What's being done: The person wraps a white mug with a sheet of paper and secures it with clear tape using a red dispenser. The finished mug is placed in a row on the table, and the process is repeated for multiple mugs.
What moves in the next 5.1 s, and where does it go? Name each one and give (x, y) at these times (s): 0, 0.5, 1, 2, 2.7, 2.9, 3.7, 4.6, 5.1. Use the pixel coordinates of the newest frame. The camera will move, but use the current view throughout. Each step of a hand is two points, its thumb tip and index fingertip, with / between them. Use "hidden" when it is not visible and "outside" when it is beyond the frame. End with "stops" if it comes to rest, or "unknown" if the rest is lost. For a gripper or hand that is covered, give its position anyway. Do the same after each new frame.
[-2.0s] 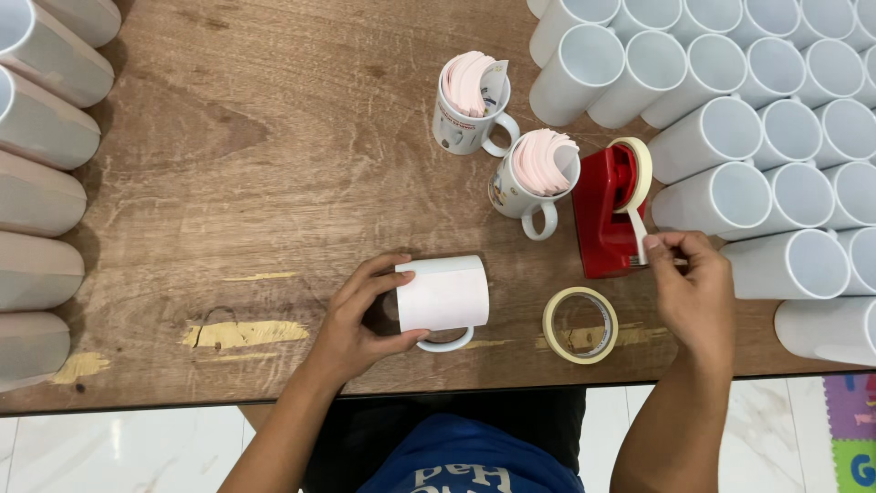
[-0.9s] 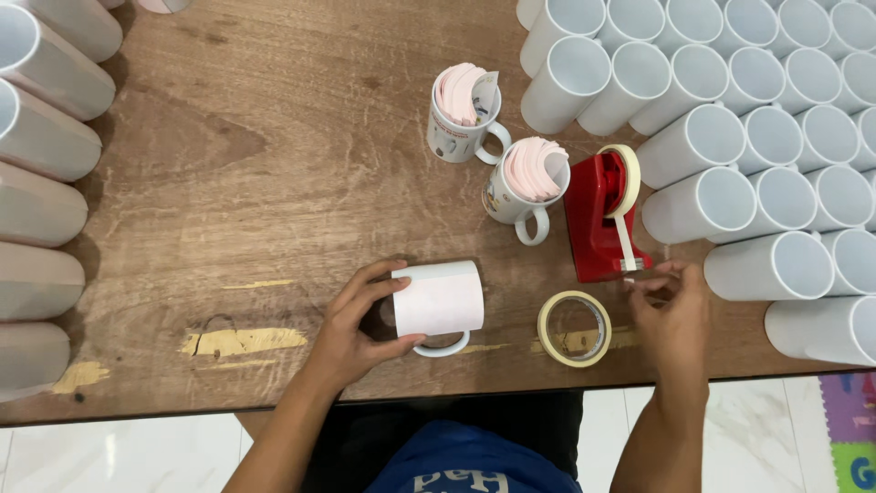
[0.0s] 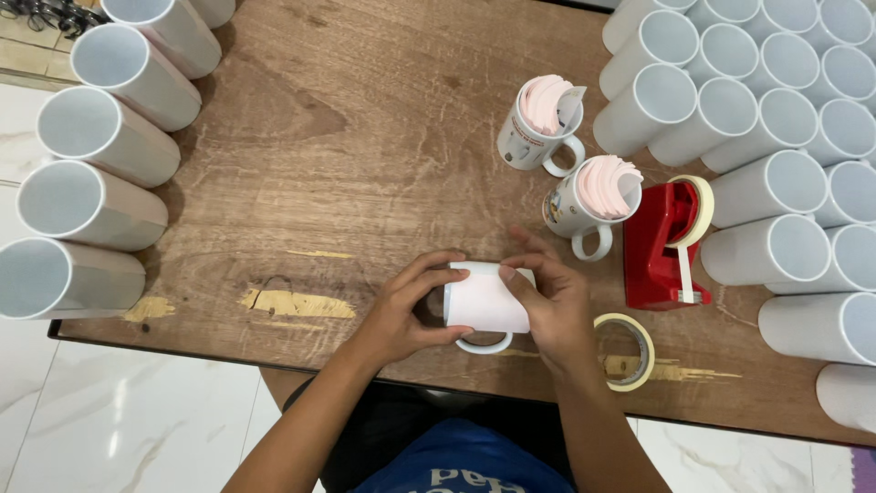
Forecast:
right hand: (501, 271)/(502, 265) (488, 277)/(488, 265) (488, 267)/(505, 248) (490, 319)/(515, 238) (513, 334)/(532, 290) (513, 335)/(532, 291) (652, 315)/(664, 305) (698, 284)/(694, 285) (709, 296)/(728, 290)

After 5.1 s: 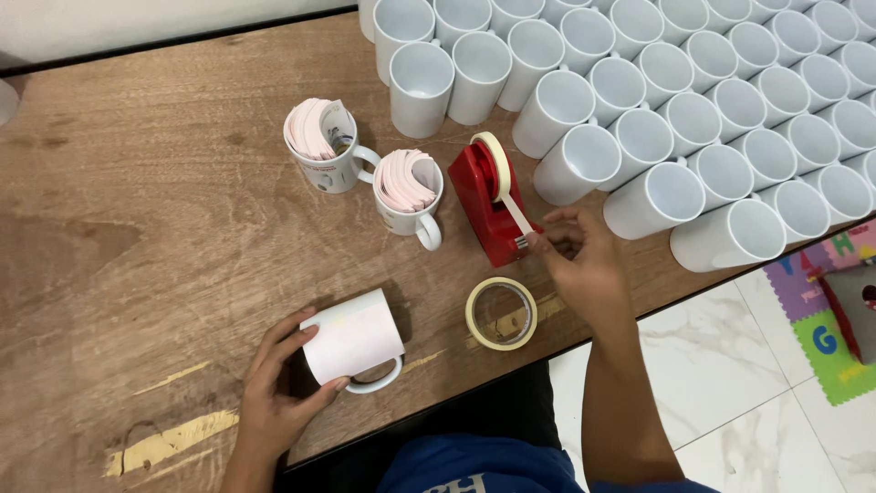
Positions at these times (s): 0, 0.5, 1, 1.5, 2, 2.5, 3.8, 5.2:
white mug wrapped in paper: (352, 337) (352, 336) (353, 335) (355, 334) (374, 325) (463, 283) (477, 277) (476, 279)
small piece of tape: hidden hidden hidden (530, 246) (512, 281) (499, 329) (490, 306) hidden
left hand: (345, 379)/(318, 330) (346, 379)/(318, 328) (349, 377)/(318, 329) (348, 379)/(319, 326) (370, 364)/(338, 320) (459, 320)/(431, 272) (475, 314)/(450, 264) (475, 317)/(449, 266)
right hand: (529, 236)/(545, 222) (531, 251)/(557, 245) (531, 249)/(552, 246) (532, 250)/(552, 245) (516, 288)/(518, 273) (496, 333)/(496, 320) (489, 307)/(523, 313) (494, 305)/(512, 289)

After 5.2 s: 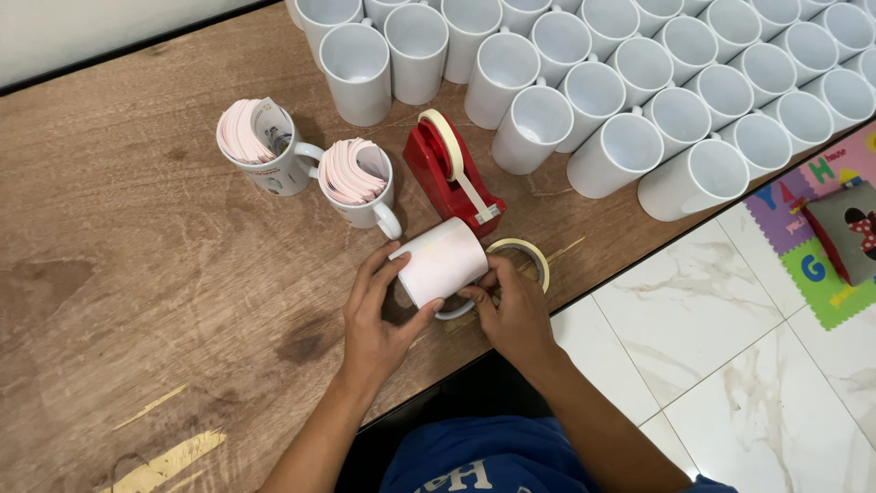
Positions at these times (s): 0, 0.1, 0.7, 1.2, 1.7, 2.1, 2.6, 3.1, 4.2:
white mug wrapped in paper: (439, 262) (439, 261) (424, 280) (363, 328) (356, 334) (365, 351) (346, 358) (276, 320) (253, 315)
left hand: (441, 300)/(406, 253) (442, 300)/(406, 253) (426, 323)/(394, 271) (350, 389)/(337, 320) (320, 391)/(342, 349) (325, 417)/(320, 366) (286, 442)/(230, 394) (191, 411)/(141, 394) (172, 400)/(123, 384)
right hand: (463, 285)/(480, 267) (463, 286)/(479, 265) (447, 313)/(461, 284) (395, 370)/(400, 349) (360, 384)/(319, 317) (381, 390)/(328, 307) (352, 404)/(338, 399) (260, 384)/(248, 382) (236, 382)/(228, 367)

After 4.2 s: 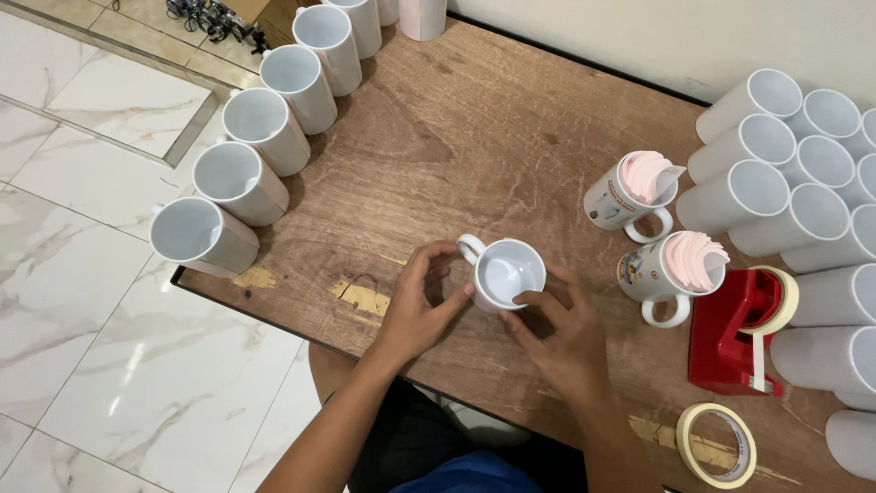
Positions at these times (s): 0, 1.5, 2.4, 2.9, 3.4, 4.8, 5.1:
white mug wrapped in paper: (508, 275) (412, 28) (400, 23) (410, 37) stops
white ceramic mug: (828, 356) (828, 356) (828, 356) (828, 356) (828, 356) (657, 445) (563, 369)
left hand: (477, 287)/(457, 249) (437, 147)/(423, 163) (430, 145)/(421, 155) (408, 143)/(402, 121) (621, 271)/(615, 253) (700, 375)/(725, 345) (532, 304)/(539, 346)
right hand: (507, 313)/(520, 302) (405, 48)/(415, 34) (390, 46)/(412, 11) (422, 149)/(438, 120) (609, 298)/(627, 263) (760, 463)/(720, 431) (651, 383)/(644, 342)

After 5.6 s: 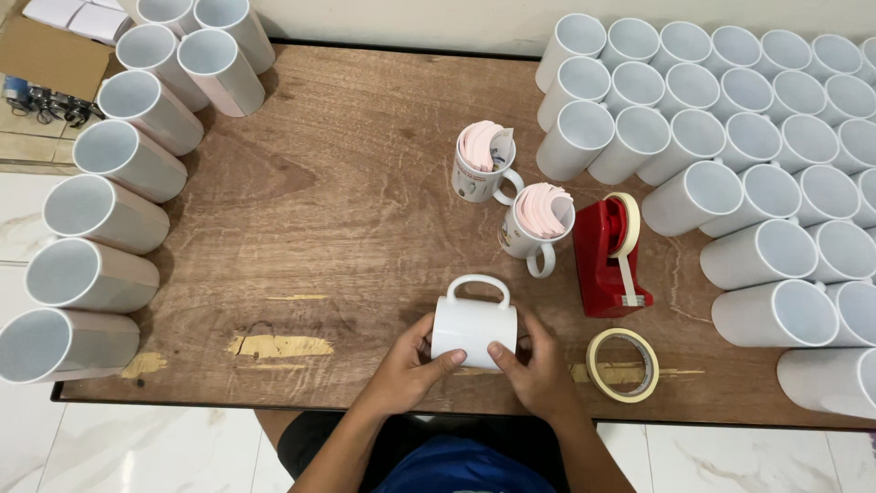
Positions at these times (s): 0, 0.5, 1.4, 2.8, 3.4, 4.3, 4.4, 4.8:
pale pink paper sheet: hidden hidden (561, 210) (479, 325) (462, 325) stops
left hand: (463, 354)/(466, 323) (456, 346)/(460, 321) (455, 344)/(457, 344) (431, 333)/(455, 337) (443, 338)/(444, 319) (446, 351)/(438, 302) stops
right hand: (490, 343)/(504, 299) (482, 352)/(494, 298) (576, 236)/(574, 225) (471, 307)/(487, 289) (471, 358)/(467, 318) (474, 356)/(476, 306) stops

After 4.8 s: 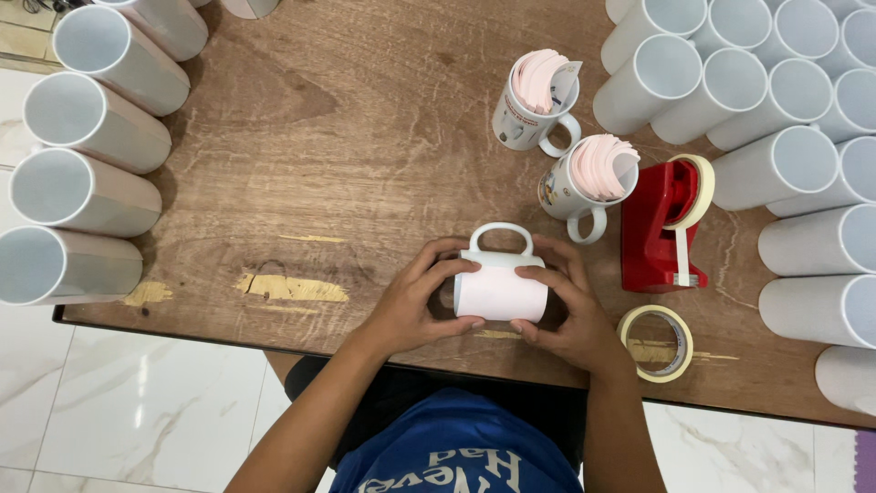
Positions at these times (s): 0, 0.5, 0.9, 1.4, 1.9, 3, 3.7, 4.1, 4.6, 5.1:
red tape dispenser: (661, 226) (661, 226) (661, 226) (661, 226) (661, 226) (680, 223) stops
small piece of tape: hidden hidden hidden hidden hidden hidden (718, 288) (754, 299) (533, 269) (500, 271)
right hand: (509, 325)/(516, 270) (510, 325)/(517, 270) (511, 326)/(518, 274) (523, 347)/(545, 277) (658, 290)/(696, 261) (727, 258)/(720, 260) (716, 294)/(750, 299) (749, 305)/(777, 286) (531, 273)/(530, 268) (496, 276)/(499, 269)

